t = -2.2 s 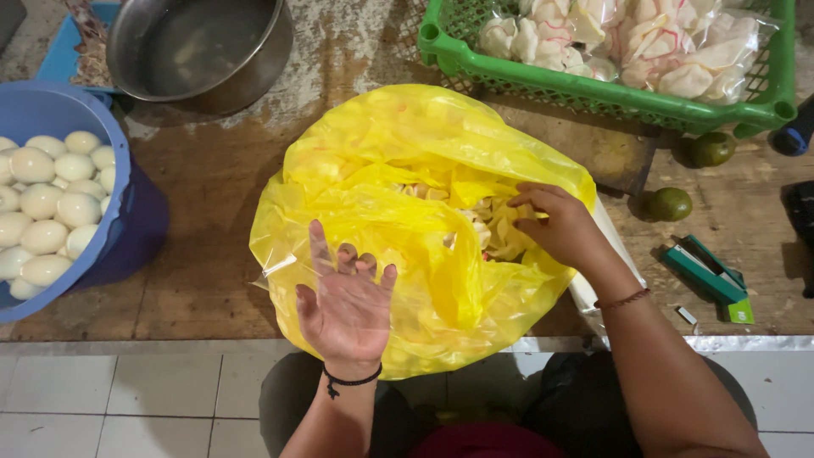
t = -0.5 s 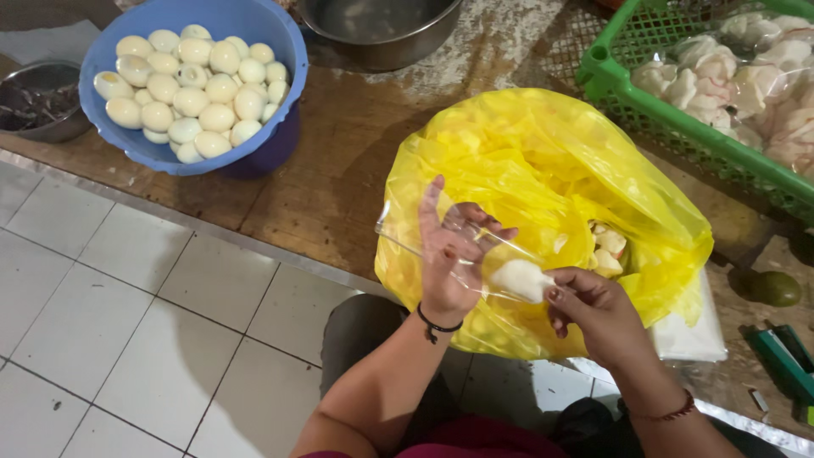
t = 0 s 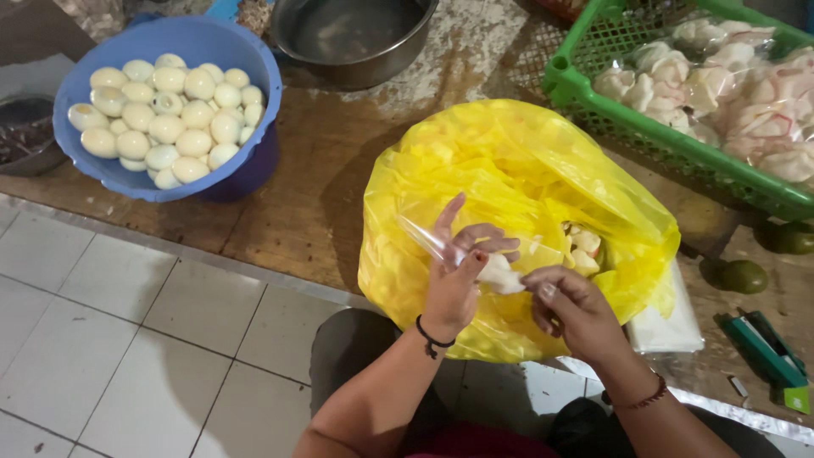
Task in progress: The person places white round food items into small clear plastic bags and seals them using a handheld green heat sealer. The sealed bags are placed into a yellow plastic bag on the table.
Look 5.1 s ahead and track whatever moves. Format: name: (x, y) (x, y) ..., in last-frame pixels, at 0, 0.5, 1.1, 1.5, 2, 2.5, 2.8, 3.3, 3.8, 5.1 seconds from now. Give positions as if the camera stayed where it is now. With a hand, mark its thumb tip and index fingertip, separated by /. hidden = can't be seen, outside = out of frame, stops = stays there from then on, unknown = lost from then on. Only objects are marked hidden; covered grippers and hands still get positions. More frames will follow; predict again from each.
small clear plastic bag: (468, 257) (532, 244) (539, 264) (529, 277) (520, 282) (514, 279) (512, 278) (476, 262) (470, 265) (483, 257)
white cracker: (500, 274) (529, 247) (526, 271) (508, 278) (499, 284) (495, 281) (488, 280) (454, 266) (450, 269) (459, 264)
left hand: (479, 254)/(463, 206) (436, 259)/(468, 218) (482, 262)/(499, 242) (495, 273)/(508, 246) (497, 274)/(508, 250) (490, 274)/(501, 263) (488, 268)/(495, 263) (444, 250)/(452, 241) (441, 251)/(447, 245) (451, 248)/(458, 240)
right hand: (545, 290)/(529, 283) (558, 285)/(558, 273) (563, 296)/(562, 273) (559, 329)/(543, 280) (547, 337)/(528, 280) (551, 311)/(517, 275) (542, 309)/(510, 274) (640, 239)/(636, 226) (574, 246)/(576, 238) (607, 249)/(602, 230)

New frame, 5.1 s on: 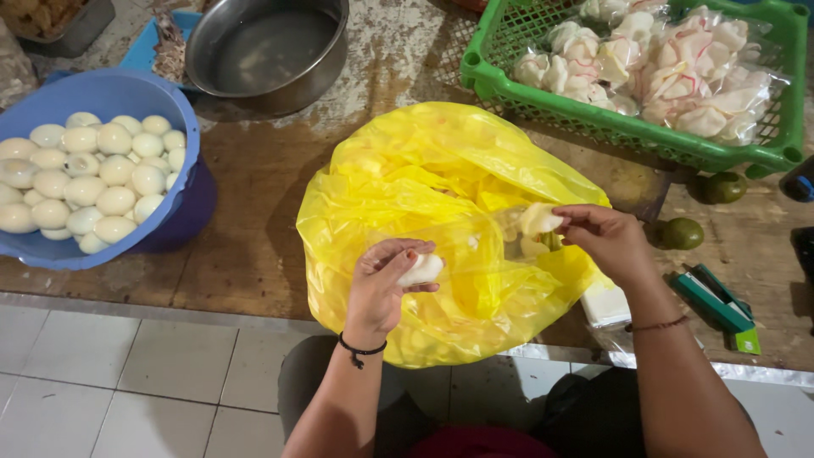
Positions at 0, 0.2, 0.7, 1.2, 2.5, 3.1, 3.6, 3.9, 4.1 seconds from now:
small clear plastic bag: (443, 257) (442, 256) (456, 260) (475, 263) (496, 257) (493, 263) (497, 264) (503, 264) (507, 263)
white cracker: (421, 268) (421, 268) (430, 270) (434, 273) (451, 271) (450, 271) (453, 273) (461, 275) (461, 274)
white cracker: (541, 220) (556, 222) (563, 243) (547, 254) (490, 249) (491, 254) (491, 258) (504, 257) (502, 256)
left hand: (410, 255)/(416, 245) (410, 253)/(417, 244) (419, 259)/(428, 252) (427, 265)/(433, 257) (466, 271)/(468, 241) (465, 270)/(465, 238) (467, 274)/(467, 249) (473, 274)/(473, 250) (475, 274)/(474, 253)
right hand: (563, 226)/(555, 209) (578, 221)/(575, 207) (593, 239)/(586, 227) (572, 249)/(577, 240) (536, 277)/(515, 248) (524, 287)/(512, 262) (529, 290)/(512, 264) (532, 292)/(534, 270) (540, 285)/(533, 268)

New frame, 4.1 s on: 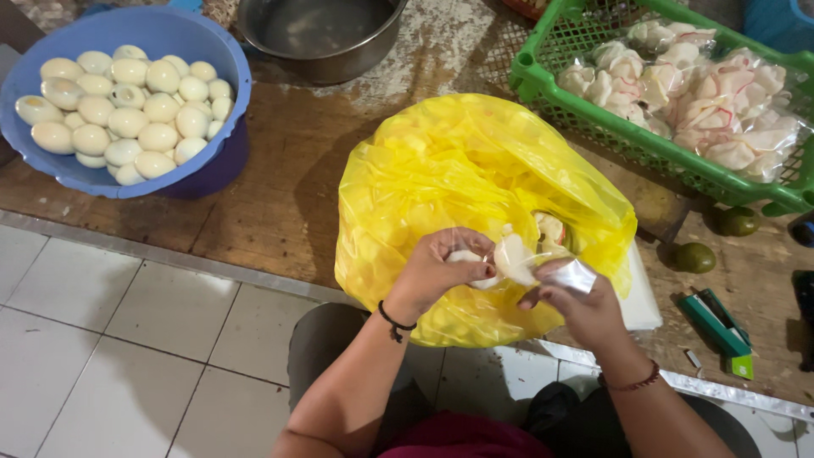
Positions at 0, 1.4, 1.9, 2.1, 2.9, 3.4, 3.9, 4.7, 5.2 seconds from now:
small clear plastic bag: (518, 265) (525, 264) (507, 287) (506, 288) (497, 293) (487, 310) (490, 315) (479, 317) (477, 317)
white cracker: (473, 268) (496, 281) (488, 307) (487, 304) (474, 308) (464, 324) (470, 331) (457, 330) (454, 329)
white cracker: (514, 257) (529, 252) (504, 275) (501, 279) (486, 287) (477, 307) (481, 309) (470, 313) (465, 313)
left hand: (488, 270)/(489, 249) (493, 263)/(504, 248) (470, 284)/(503, 256) (480, 281)/(506, 255) (492, 269)/(499, 269) (491, 291)/(499, 294) (496, 285)/(505, 287) (491, 293)/(497, 295) (491, 291)/(497, 296)
right hand: (545, 292)/(540, 274) (565, 278)/(568, 257) (552, 289)/(541, 280) (551, 292)/(533, 283) (527, 316)/(516, 289) (530, 316)/(506, 306) (537, 317)/(505, 305) (520, 324)/(491, 310) (518, 327)/(490, 315)

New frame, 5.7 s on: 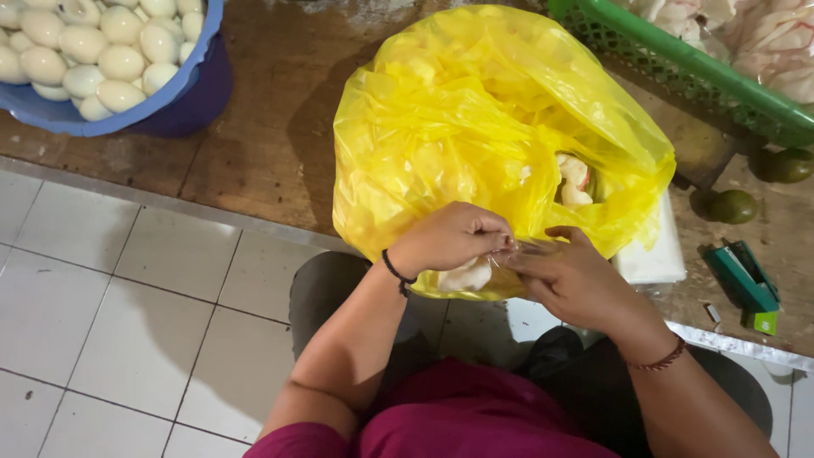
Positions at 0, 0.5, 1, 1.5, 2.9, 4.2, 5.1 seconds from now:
small clear plastic bag: (486, 266) (529, 209) (530, 211) (529, 208) (510, 189) (396, 190) (395, 192)
white cracker: (463, 279) (510, 226) (507, 226) (502, 222) (481, 187) (381, 182) (378, 191)
white cracker: (474, 263) (520, 192) (513, 199) (512, 191) (504, 181) (404, 160) (401, 167)
left hand: (508, 241)/(513, 245) (501, 207)/(506, 177) (504, 213)/(508, 186) (503, 204)/(502, 175) (506, 200)/(492, 147) (363, 170)/(383, 132) (366, 181)/(378, 136)
right hand: (529, 276)/(496, 260) (578, 231)/(557, 198) (559, 242)/(541, 220) (551, 246)/(535, 232) (579, 224)/(553, 205) (582, 197)/(583, 187) (590, 205)/(586, 190)

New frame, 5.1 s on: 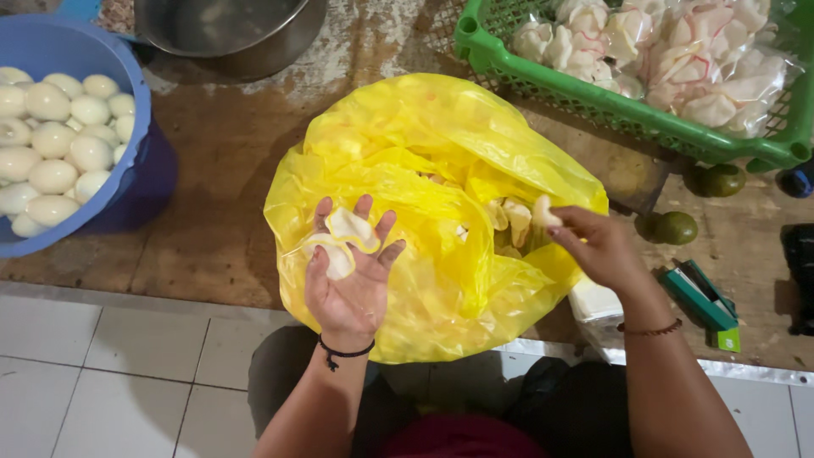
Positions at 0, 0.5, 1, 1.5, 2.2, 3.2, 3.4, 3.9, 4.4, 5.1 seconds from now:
small clear plastic bag: (350, 254) (349, 255) (369, 239) (391, 239) (458, 256) (462, 238) (483, 247) (475, 265) (447, 250) (392, 246)
white cracker: (332, 256) (332, 255) (344, 240) (363, 236) (414, 241) (430, 226) (447, 237) (443, 255) (422, 243) (359, 227)
white cracker: (352, 229) (353, 228) (362, 213) (382, 208) (441, 221) (464, 210) (481, 220) (464, 242) (440, 229) (379, 225)
white cracker: (546, 212) (565, 231) (586, 251) (507, 256) (452, 264) (452, 245) (468, 254) (461, 277) (448, 266) (395, 260)
left hand: (317, 250)/(327, 202) (316, 249)/(326, 201) (338, 237)/(333, 187) (368, 236)/(351, 181) (417, 246)/(427, 190) (456, 244)/(469, 190) (425, 222)/(463, 206) (461, 241)/(461, 232) (433, 227)/(432, 224) (369, 227)/(368, 210)
right hand: (552, 232)/(546, 218) (530, 233)/(535, 219) (609, 248)/(599, 230) (536, 272)/(533, 256) (571, 308)/(479, 264) (503, 298)/(477, 258) (524, 304)/(497, 264) (510, 317)/(487, 274) (531, 348)/(514, 269) (497, 225)/(493, 209)

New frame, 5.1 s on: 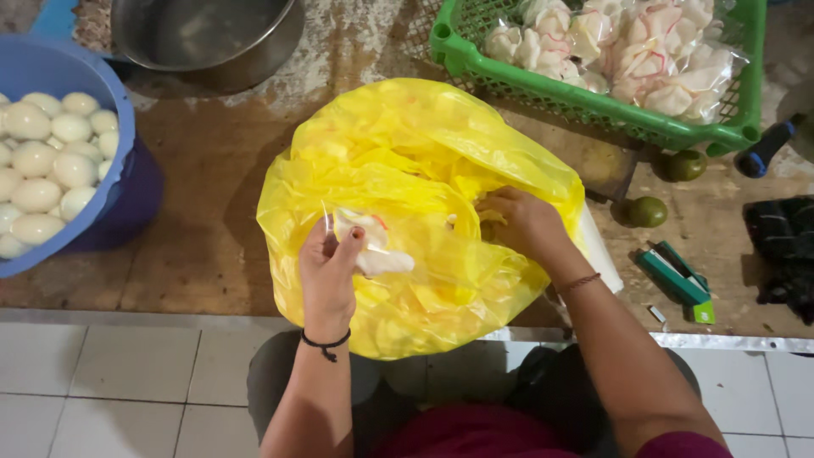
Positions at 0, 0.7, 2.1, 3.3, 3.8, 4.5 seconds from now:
small clear plastic bag: (382, 248) (390, 244) (457, 246) (454, 247) stops
white cracker: (368, 229) (379, 228) (434, 234) (427, 231) (421, 230) (424, 224)
white cracker: (385, 262) (396, 259) (443, 261) hidden hidden hidden
white cracker: hidden (518, 217) (487, 257) (463, 250) (454, 245) (446, 242)
left hand: (358, 231)/(356, 214) (369, 230)/(368, 218) (440, 241)/(420, 226) (439, 241)/(427, 216) (408, 229)/(427, 223) (415, 221)/(425, 206)
right hand: (482, 223)/(477, 207) (545, 218)/(541, 198) (504, 292)/(511, 267) (505, 287)/(492, 266) (502, 300)/(493, 257) (485, 318)/(468, 269)

